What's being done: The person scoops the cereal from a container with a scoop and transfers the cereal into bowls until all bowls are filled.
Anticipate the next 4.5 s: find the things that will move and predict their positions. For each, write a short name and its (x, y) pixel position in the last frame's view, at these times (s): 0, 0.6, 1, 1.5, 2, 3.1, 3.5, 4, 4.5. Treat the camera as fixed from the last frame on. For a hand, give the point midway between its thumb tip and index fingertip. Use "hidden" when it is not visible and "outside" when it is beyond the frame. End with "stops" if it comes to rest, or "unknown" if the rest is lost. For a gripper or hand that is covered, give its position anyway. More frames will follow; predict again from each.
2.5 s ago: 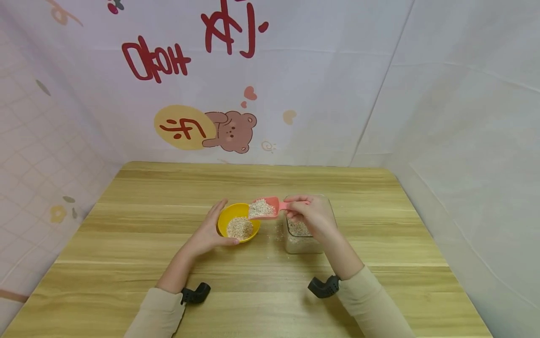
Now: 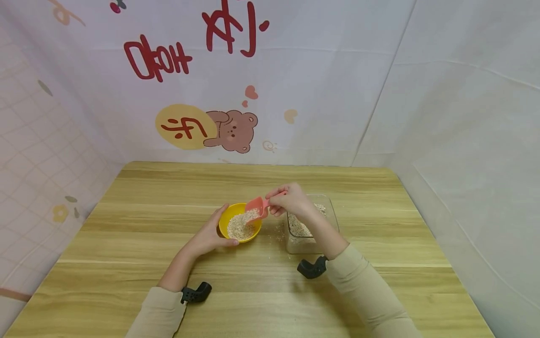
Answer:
pink plastic scoop: (262, 207) (261, 207) (261, 206) (263, 208) (264, 207) (277, 204) (287, 203) (301, 204) (316, 207)
right hand: (267, 202) (266, 201) (267, 201) (272, 202) (275, 203) (293, 202) (304, 200) (319, 203) (332, 206)

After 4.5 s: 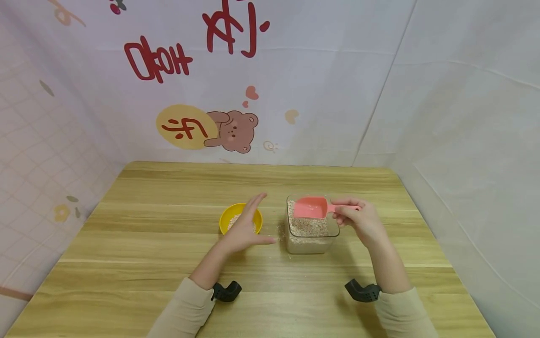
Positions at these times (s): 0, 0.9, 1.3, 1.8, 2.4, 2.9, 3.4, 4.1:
pink plastic scoop: (317, 207) (327, 212) (327, 216) (326, 218) (324, 220) (323, 222) (315, 223) (313, 221)
right hand: (333, 207) (344, 211) (343, 213) (341, 216) (340, 218) (336, 221) (325, 221) (319, 219)

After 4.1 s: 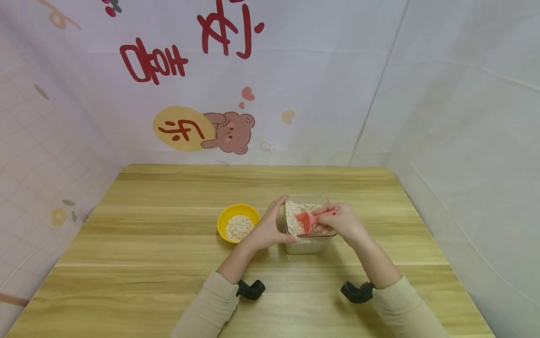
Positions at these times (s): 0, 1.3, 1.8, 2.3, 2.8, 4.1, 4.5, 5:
pink plastic scoop: (310, 221) (310, 217) (311, 215) (313, 213) (315, 212) (307, 207) (296, 208) (284, 208)
left hand: (294, 217) (294, 217) (295, 216) (295, 216) (293, 216) (275, 215) (264, 216) (249, 217)
right hand: (315, 219) (322, 213) (324, 212) (326, 212) (330, 211) (322, 206) (311, 207) (300, 206)

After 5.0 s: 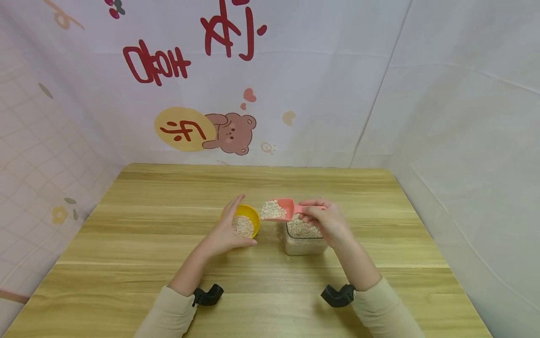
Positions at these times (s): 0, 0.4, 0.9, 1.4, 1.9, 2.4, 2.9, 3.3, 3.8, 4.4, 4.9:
pink plastic scoop: (285, 209) (277, 209) (269, 211) (265, 212) (263, 214) (261, 212) (260, 211) (260, 209) (262, 208) (264, 210) (271, 208)
left hand: (251, 218) (243, 220) (233, 224) (231, 227) unknown
right hand: (302, 208) (292, 206) (284, 205) (277, 208) (273, 209) (268, 209) (267, 208) (267, 206) (270, 205) (276, 206) (284, 205)

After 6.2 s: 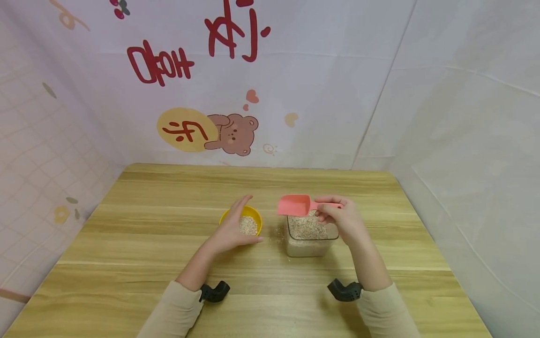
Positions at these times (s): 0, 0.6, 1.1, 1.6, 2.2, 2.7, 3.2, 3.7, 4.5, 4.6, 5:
pink plastic scoop: (300, 205) (314, 206) (321, 211) (324, 214) (323, 216) (320, 215) (313, 216) (308, 214) stops
right hand: (317, 205) (331, 206) (337, 210) (339, 212) (337, 213) (334, 213) (325, 214) (316, 212) (313, 209) (315, 209) (320, 210)

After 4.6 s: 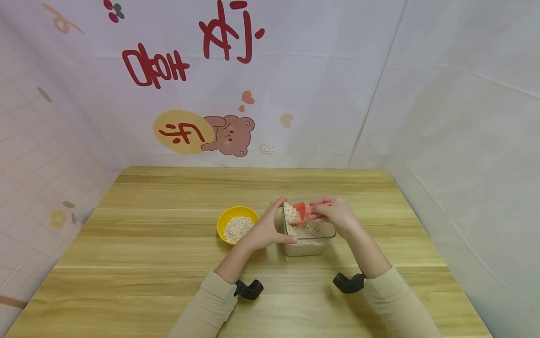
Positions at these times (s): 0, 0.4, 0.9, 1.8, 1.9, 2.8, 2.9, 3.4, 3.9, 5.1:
pink plastic scoop: (302, 212) (305, 213) (308, 213) (311, 210) (312, 209) (307, 207) (305, 207) (293, 208) (282, 208) (264, 212)
right hand: (312, 207) (317, 208) (321, 209) (326, 208) (326, 208) (321, 205) (319, 205) (308, 205) (297, 206) (276, 207)

